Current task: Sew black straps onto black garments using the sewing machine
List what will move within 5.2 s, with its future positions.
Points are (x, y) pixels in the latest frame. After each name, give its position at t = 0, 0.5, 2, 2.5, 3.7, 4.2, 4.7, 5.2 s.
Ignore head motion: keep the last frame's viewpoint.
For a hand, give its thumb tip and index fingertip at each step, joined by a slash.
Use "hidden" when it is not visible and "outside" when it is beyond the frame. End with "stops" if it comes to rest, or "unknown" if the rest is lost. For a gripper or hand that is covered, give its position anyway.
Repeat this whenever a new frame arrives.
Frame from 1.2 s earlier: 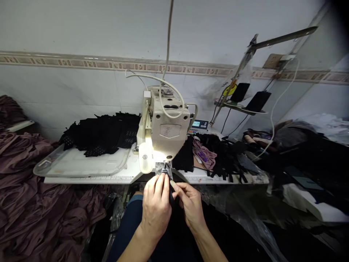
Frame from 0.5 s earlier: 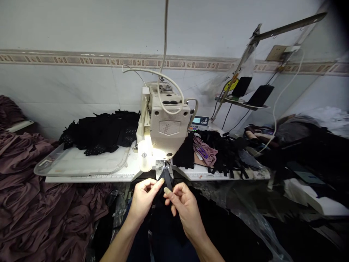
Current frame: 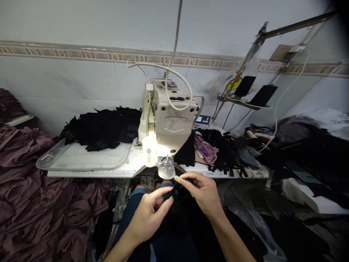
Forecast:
black garment with straps: (177, 211) (175, 200) (171, 201) (177, 227) (177, 206) (176, 203) (177, 198) (169, 206)
left hand: (172, 198)/(173, 189) (169, 188)/(173, 175) (141, 181)/(145, 172) (173, 213)/(177, 212) (174, 194)/(175, 180) (177, 192)/(176, 177) (177, 185)/(176, 170) (167, 189)/(170, 175)
right hand: (178, 178)/(178, 178) (173, 158)/(172, 158) (177, 192)/(189, 206) (172, 198)/(170, 203) (175, 179)/(169, 169) (180, 178)/(173, 172) (178, 173)/(174, 179) (158, 204)/(157, 190)

